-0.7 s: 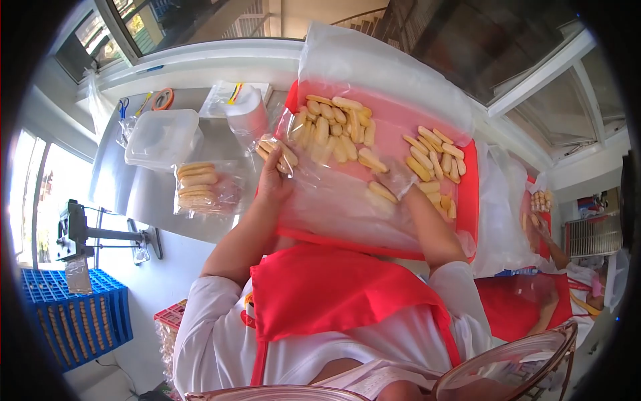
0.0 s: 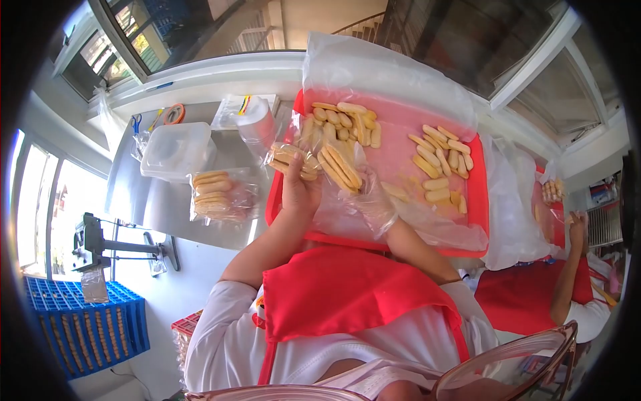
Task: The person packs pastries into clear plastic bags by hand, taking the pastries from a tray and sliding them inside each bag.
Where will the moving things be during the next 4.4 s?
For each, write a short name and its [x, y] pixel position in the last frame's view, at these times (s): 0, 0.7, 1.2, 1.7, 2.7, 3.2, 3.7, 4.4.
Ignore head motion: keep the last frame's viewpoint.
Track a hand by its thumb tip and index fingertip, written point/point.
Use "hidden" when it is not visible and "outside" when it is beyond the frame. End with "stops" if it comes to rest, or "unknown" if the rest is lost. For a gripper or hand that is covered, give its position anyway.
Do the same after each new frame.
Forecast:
clear plastic bag with pastries: [297, 158] [291, 146] [311, 151] [321, 150] [346, 214] [335, 225] [337, 228] [282, 221]
bunch of ladyfinger pastries: [340, 167] [355, 187] [359, 150] [365, 143] [353, 231] [344, 242] [349, 242] [288, 234]
left hand: [298, 157]/[299, 146] [294, 147]/[293, 128] [316, 155]/[317, 133] [297, 166]/[318, 134] [351, 201]/[345, 195] [318, 222]/[330, 210] [312, 210]/[326, 217] [276, 189]/[269, 166]
right hand: [345, 193]/[355, 168] [363, 209]/[372, 187] [364, 183]/[386, 163] [362, 163]/[377, 136] [355, 200]/[345, 179] [332, 217]/[322, 208] [344, 217]/[335, 214] [292, 195]/[285, 194]

